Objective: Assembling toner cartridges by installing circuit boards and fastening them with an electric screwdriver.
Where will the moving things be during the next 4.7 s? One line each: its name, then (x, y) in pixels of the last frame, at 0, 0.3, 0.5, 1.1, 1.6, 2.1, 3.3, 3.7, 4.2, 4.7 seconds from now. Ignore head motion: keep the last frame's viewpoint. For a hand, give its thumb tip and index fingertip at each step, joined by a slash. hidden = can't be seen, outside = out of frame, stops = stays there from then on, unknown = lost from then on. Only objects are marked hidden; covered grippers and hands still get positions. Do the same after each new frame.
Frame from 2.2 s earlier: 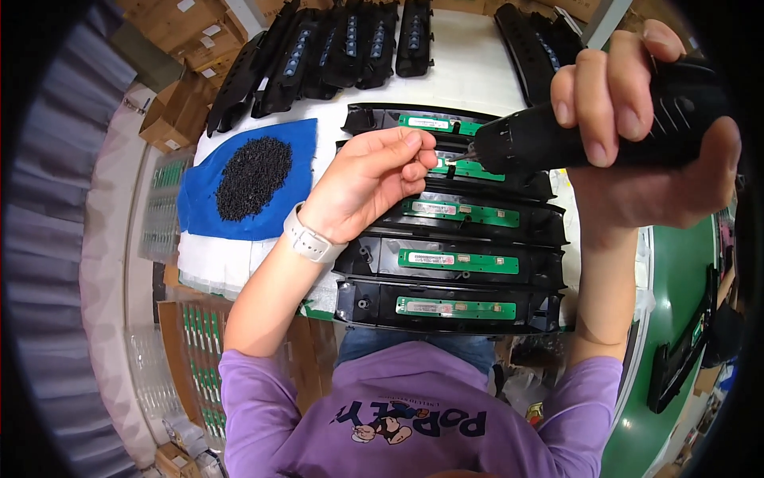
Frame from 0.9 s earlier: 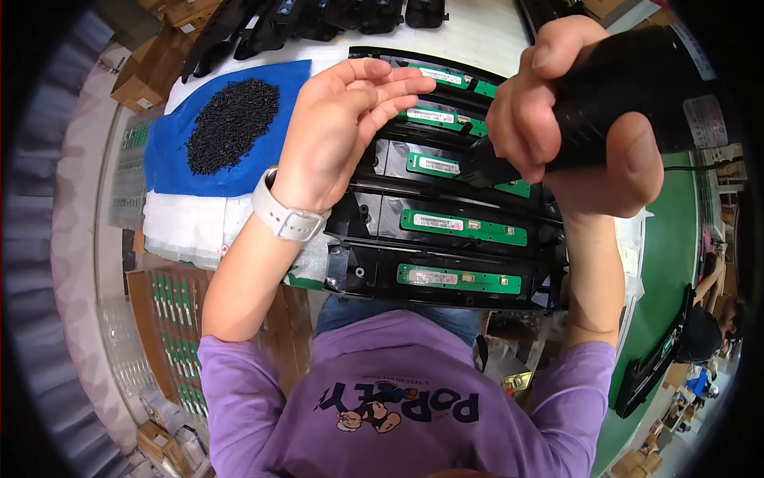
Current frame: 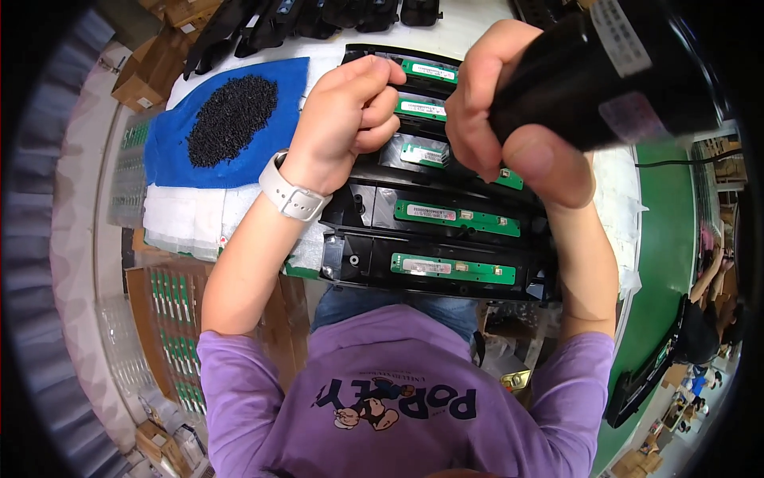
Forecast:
black electric screwdriver: (573, 90) (588, 96) (595, 95) (594, 96) (536, 61) (495, 53) (582, 70) (594, 79) (653, 150) (644, 154)
left hand: (388, 64)/(403, 82) (402, 73)/(418, 73) (436, 96)/(440, 107) (445, 118)/(452, 128) (345, 43)/(375, 34) (332, 40)/(359, 37) (429, 103)/(422, 112) (439, 104)/(437, 133) (404, 85)/(423, 85) (413, 92)/(433, 94)
right hand: (526, 139)/(481, 74) (698, 87)/(597, 12) unknown

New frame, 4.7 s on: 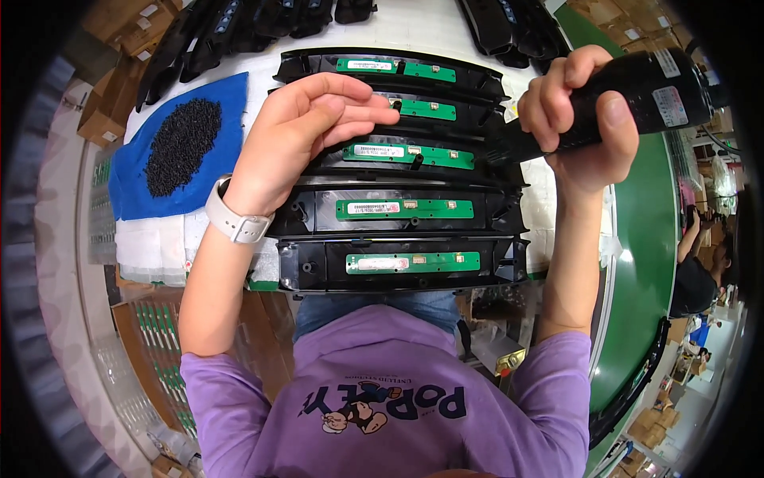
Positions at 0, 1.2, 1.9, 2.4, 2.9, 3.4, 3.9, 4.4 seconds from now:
black electric screwdriver: (597, 108) (577, 131) (563, 145) (545, 167) (515, 184) (605, 209) (602, 197) (593, 182)
left hand: (344, 89)/(366, 87) (395, 131)/(402, 137) (421, 162)/(429, 144) (392, 222)/(380, 206) (407, 220)/(388, 209) (380, 197)/(365, 182) (179, 131)/(169, 136) (170, 113)/(177, 126)
right hand: (620, 107)/(571, 77) (727, 228)/(688, 93) (718, 223)/(670, 96) (668, 225)/(567, 86) (573, 337)/(519, 193) (708, 264)/(682, 161) (690, 253)/(648, 158) (686, 233)/(630, 130)

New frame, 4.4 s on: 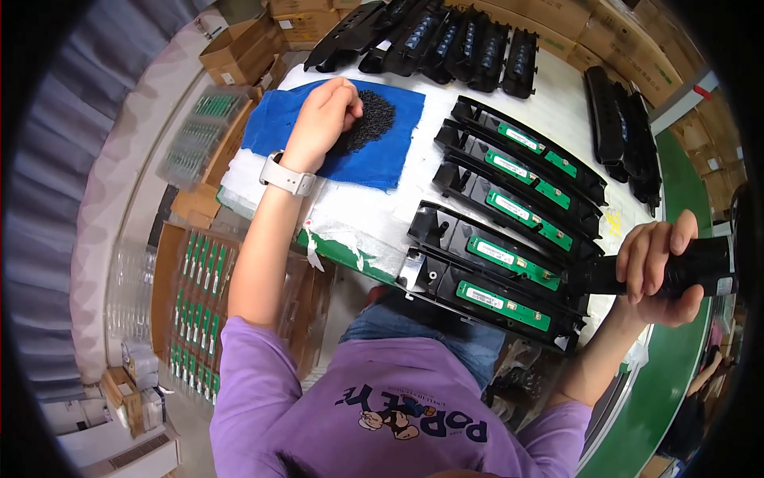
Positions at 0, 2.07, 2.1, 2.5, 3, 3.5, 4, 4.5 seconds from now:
black electric screwdriver: (651, 270) (649, 249) (645, 245) (619, 251) (596, 255) (611, 246) (627, 251) (609, 219)
left hand: (349, 90)/(348, 104) (519, 221)/(524, 216) (518, 223)/(524, 219) (492, 213)/(494, 207) (494, 213)/(499, 205) (493, 204)/(502, 200) (496, 241)/(505, 229) (484, 227)/(491, 207)
right hand: (697, 310)/(679, 242) (731, 307)/(722, 220) (732, 300)/(721, 216) (657, 295)/(614, 197) (599, 314)/(577, 231) (653, 291)/(603, 203) (724, 304)/(706, 221) (722, 237)/(676, 161)

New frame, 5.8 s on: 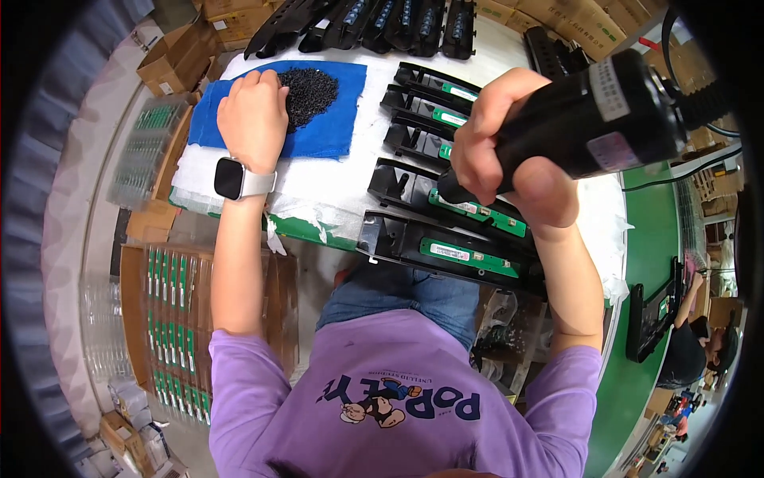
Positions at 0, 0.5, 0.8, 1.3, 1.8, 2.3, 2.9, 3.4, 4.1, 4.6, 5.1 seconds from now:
black electric screwdriver: (559, 129) (628, 149) (631, 169) (629, 198) (622, 211) (637, 221) (629, 217) (625, 212) (614, 238) (597, 241) (600, 264)
left hand: (283, 87)/(273, 91) (293, 80)/(287, 82) (305, 71)/(322, 69) (454, 152)/(460, 165) (474, 182)/(475, 181) (450, 140)/(468, 145) (433, 136)/(446, 147) (440, 143)/(447, 149) (474, 202)/(471, 208) (480, 231)/(472, 230) (449, 282)/(457, 248)
right hand: (502, 172)/(488, 125) (657, 171)/(601, 101) (697, 195)/(645, 116) (725, 258)/(705, 166) (705, 292)/(702, 188) (695, 255)/(665, 181) (663, 235)/(631, 179) (638, 228)/(613, 191) (701, 304)/(695, 221) (688, 290)/(675, 214) (651, 319)/(618, 224)

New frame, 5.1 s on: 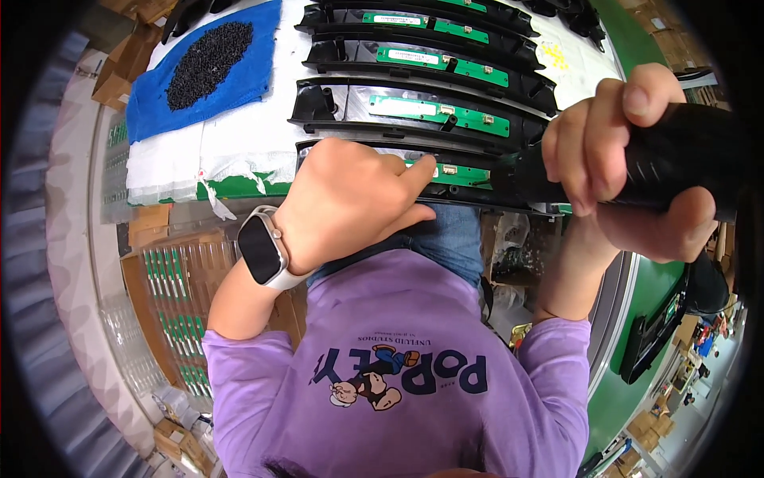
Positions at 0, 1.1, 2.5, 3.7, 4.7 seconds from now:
black electric screwdriver: (621, 164) (597, 172) (588, 139) (587, 227) (545, 272)
right hand: (706, 264)/(638, 93) (686, 239)/(605, 100) unknown

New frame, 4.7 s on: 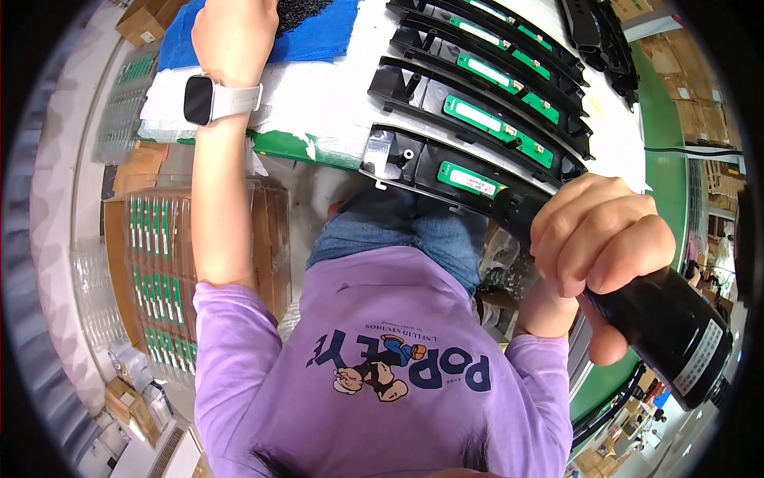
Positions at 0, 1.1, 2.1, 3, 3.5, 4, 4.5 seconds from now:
black electric screwdriver: (609, 281) (640, 214) (621, 211) (603, 220) (634, 205) (637, 230) (659, 271)
left hand: outside (451, 151)/(462, 136) (441, 125)/(445, 113) (441, 121)/(442, 107) (453, 160)/(466, 141) (473, 183)/(479, 155) (494, 240)/(521, 176)
right hand: (592, 380)/(603, 287) (712, 341)/(734, 239) (673, 327)/(662, 149) (552, 296)/(543, 154) (719, 323)/(733, 226) (710, 339)/(728, 246) (693, 348)/(705, 259)

